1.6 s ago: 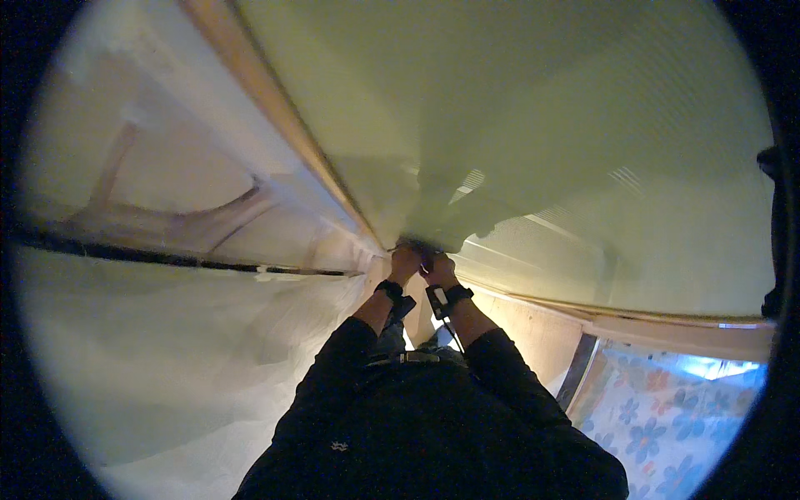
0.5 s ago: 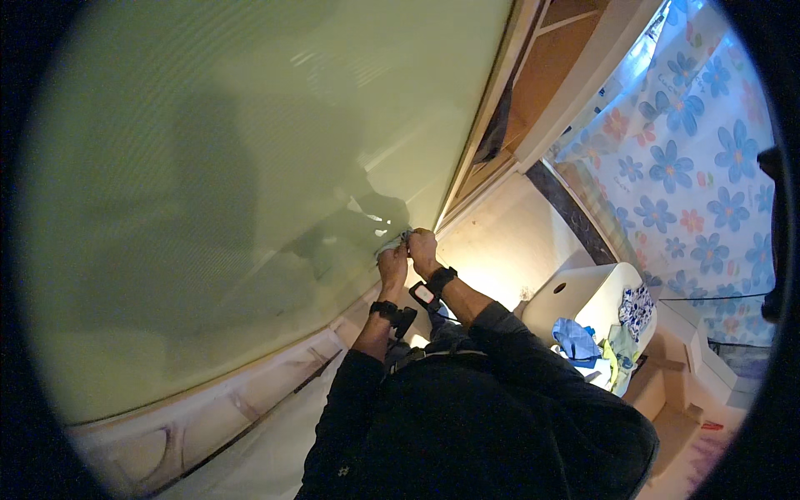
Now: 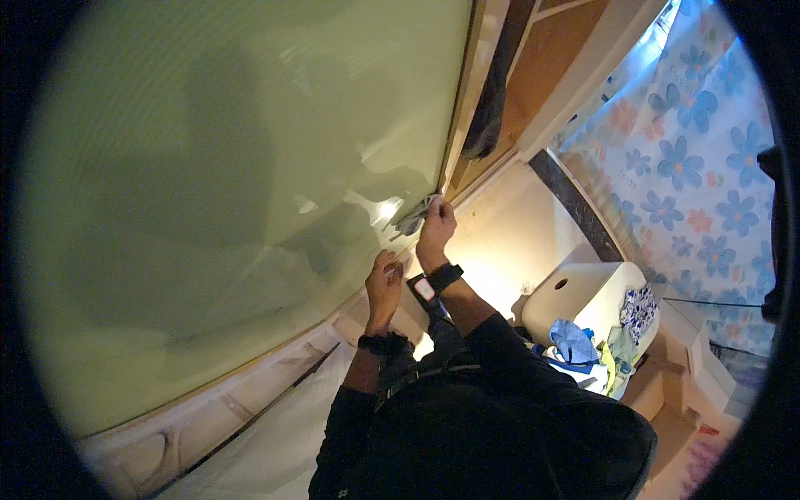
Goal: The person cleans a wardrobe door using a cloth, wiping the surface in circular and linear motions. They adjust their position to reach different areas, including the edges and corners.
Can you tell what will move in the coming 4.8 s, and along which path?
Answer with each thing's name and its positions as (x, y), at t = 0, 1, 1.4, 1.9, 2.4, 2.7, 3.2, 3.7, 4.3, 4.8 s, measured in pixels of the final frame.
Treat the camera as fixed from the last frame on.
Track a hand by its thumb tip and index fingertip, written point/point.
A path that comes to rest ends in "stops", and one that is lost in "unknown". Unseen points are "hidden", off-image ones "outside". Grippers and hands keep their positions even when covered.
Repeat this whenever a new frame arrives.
gray cleaning cloth: (418, 215) (428, 193) (429, 192) (417, 209) (401, 218) (414, 206) (414, 197) (401, 224) (374, 226) (358, 243)
left hand: (399, 266)/(386, 250) (324, 302)/(326, 299) (330, 293)/(330, 291) (335, 279)/(335, 280) (362, 270)/(363, 272) (377, 272)/(378, 273) (370, 273)/(371, 272) (371, 272)/(371, 272) (354, 284)/(356, 286) (364, 282)/(365, 280)
right hand: (432, 200)/(429, 201) (412, 206)/(417, 194) (409, 199)/(425, 187) (412, 217)/(412, 210) (390, 225)/(392, 221) (395, 212)/(406, 201) (400, 202)/(417, 188) (385, 229)/(395, 219) (361, 233)/(367, 221) (343, 252)/(343, 243)

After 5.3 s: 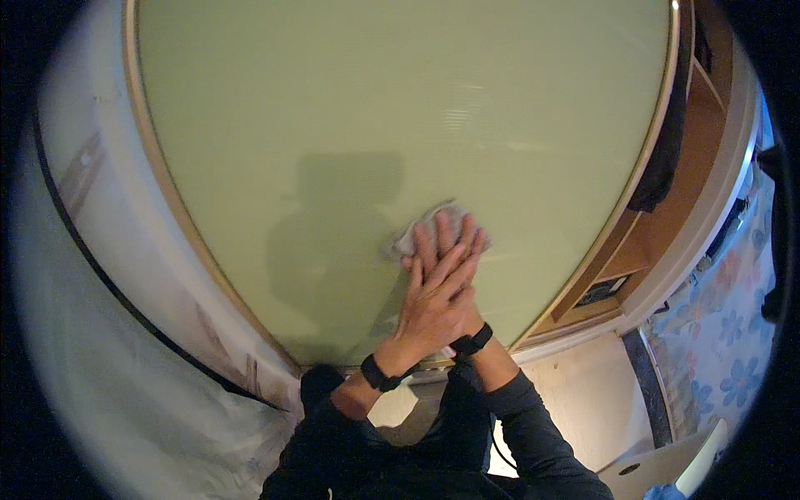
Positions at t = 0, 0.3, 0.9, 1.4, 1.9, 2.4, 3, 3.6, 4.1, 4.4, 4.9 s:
gray cleaning cloth: (436, 235) (366, 193) (292, 171) (250, 148) (212, 165) (262, 264) (259, 226) (291, 313) (315, 266) (338, 321) (296, 299)
left hand: (458, 295)/(464, 280) (412, 266)/(411, 251) (294, 294)/(291, 289) (269, 301)/(264, 295) (249, 310)/(241, 305) (257, 328)/(254, 322) (268, 338)/(266, 330) (289, 338)/(285, 332) (304, 333)/(301, 326) (310, 335)/(306, 329) (296, 338)/(292, 332)
right hand: (401, 254)/(409, 221) (341, 231)/(334, 189) (274, 215)/(259, 176) (234, 197)/(212, 159) (206, 199)/(182, 170) (259, 295)/(240, 267) (260, 266)/(230, 236) (295, 334)/(272, 316) (311, 291)/(286, 269) (342, 338)/(316, 322) (302, 323)/(276, 305)

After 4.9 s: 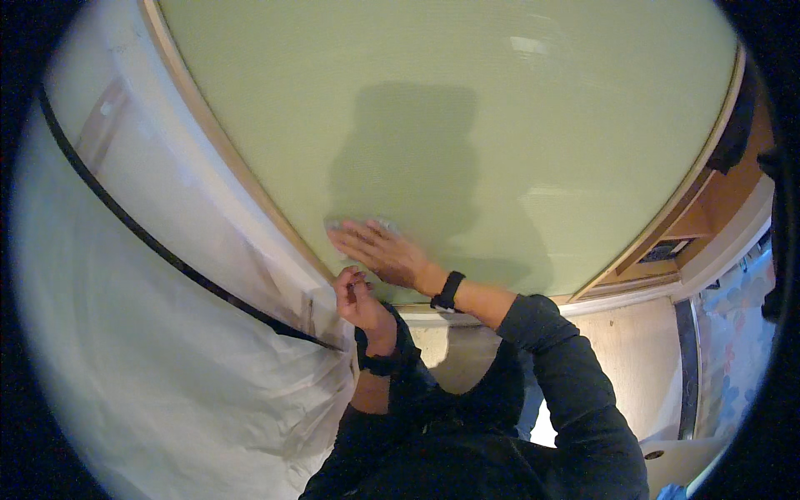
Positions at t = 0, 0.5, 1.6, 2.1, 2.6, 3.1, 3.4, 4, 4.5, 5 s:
gray cleaning cloth: (360, 234) (447, 204) (452, 223) (515, 239) (531, 210) (507, 197) (588, 230) (616, 220) (649, 182) (599, 252)
left hand: (359, 276)/(355, 269) (385, 272)/(381, 264) (414, 264)/(412, 259) (422, 269)/(422, 263) (422, 266)/(421, 260) (432, 260)/(432, 254) (454, 263)/(455, 257) (484, 264)/(483, 257) (493, 263)/(492, 256) (490, 267)/(493, 262)
right hand: (366, 259)/(338, 240) (436, 230)/(416, 205) (443, 243)/(427, 218) (486, 245)/(508, 225) (503, 219)/(530, 197) (482, 210)/(511, 181) (570, 226)/(602, 217) (601, 218)/(630, 214) (627, 182)/(660, 174) (589, 249)/(613, 245)

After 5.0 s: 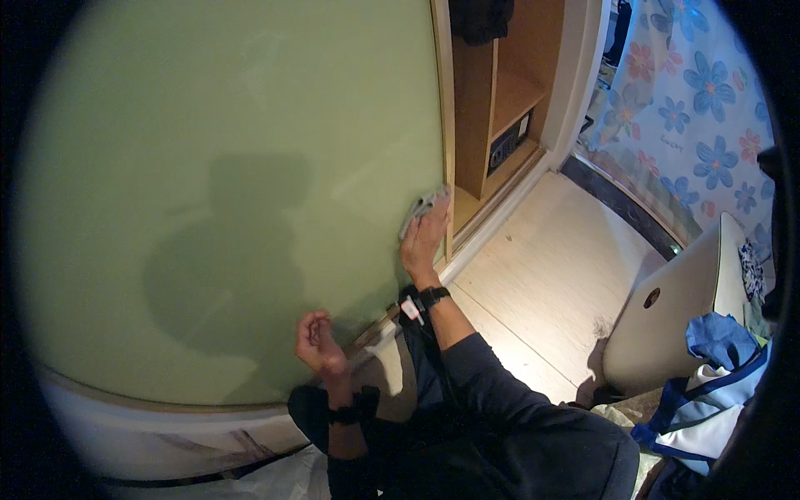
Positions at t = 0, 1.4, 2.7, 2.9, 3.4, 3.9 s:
gray cleaning cloth: (425, 211) (388, 126) (195, 203) (189, 295) (188, 277) (213, 322)
left hand: (322, 319)/(320, 313) (316, 316)/(310, 309) (287, 335)/(289, 327) (268, 351)/(264, 342) (246, 360)/(234, 356) (268, 350)/(255, 343)
right hand: (412, 217)/(435, 193) (352, 141)/(385, 92) (186, 254)/(164, 195) (192, 328)/(156, 309) (194, 315)/(161, 289) (221, 343)/(192, 330)

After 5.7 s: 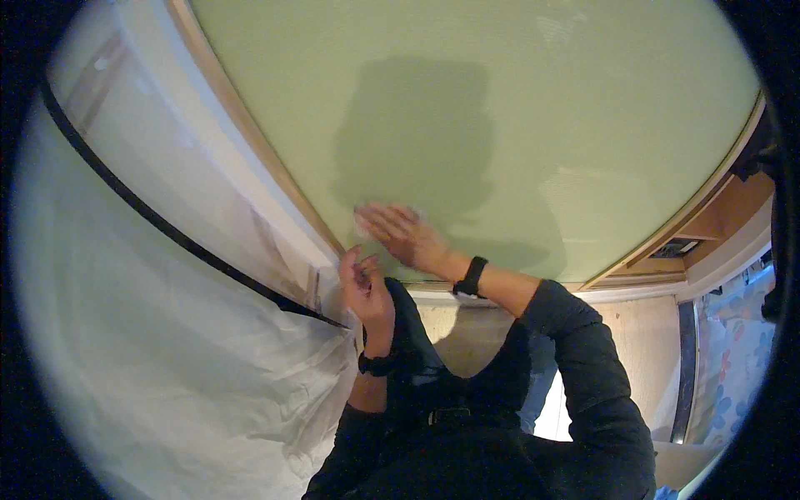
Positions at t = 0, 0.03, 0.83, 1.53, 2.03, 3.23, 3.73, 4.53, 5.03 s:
gray cleaning cloth: (386, 219) (389, 205) (462, 171) (539, 175) (549, 237) (599, 244) (670, 191) (593, 259) (569, 273)
left hand: (371, 266)/(357, 251) (375, 266)/(362, 250) (414, 262)/(403, 246) (455, 251)/(450, 245) (457, 242)/(455, 234) (525, 247)/(523, 239) (557, 262)/(563, 255) (539, 291)/(542, 282) (528, 303)/(536, 292)
right hand: (386, 241)/(361, 220) (384, 230)/(359, 207) (447, 204)/(427, 175) (511, 197)/(516, 168) (524, 237)/(558, 223) (596, 237)/(617, 247) (660, 183)/(690, 188) (589, 260)/(605, 262) (567, 271)/(570, 271)

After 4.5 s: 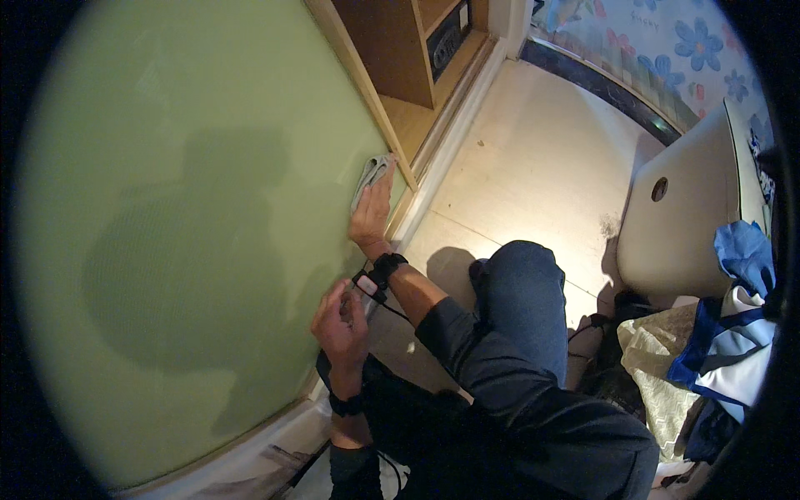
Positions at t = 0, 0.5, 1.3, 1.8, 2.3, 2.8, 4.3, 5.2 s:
gray cleaning cloth: (372, 179) (389, 194) (340, 187) (372, 188) (371, 166) (379, 233) (341, 208) (265, 311)
left hand: (355, 295)/(348, 282) (366, 307)/(357, 293) (325, 323)/(315, 307) (341, 318)/(331, 302) (345, 318)/(336, 303) (338, 334)/(329, 321) (292, 365)/(284, 354) (289, 359)/(285, 353)
right hand: (370, 186)/(387, 160) (383, 199)/(389, 190) (327, 199)/(356, 167) (354, 198)/(370, 183) (361, 173)/(388, 151) (367, 240)/(378, 228) (330, 225)/(345, 203) (259, 323)/(254, 293)

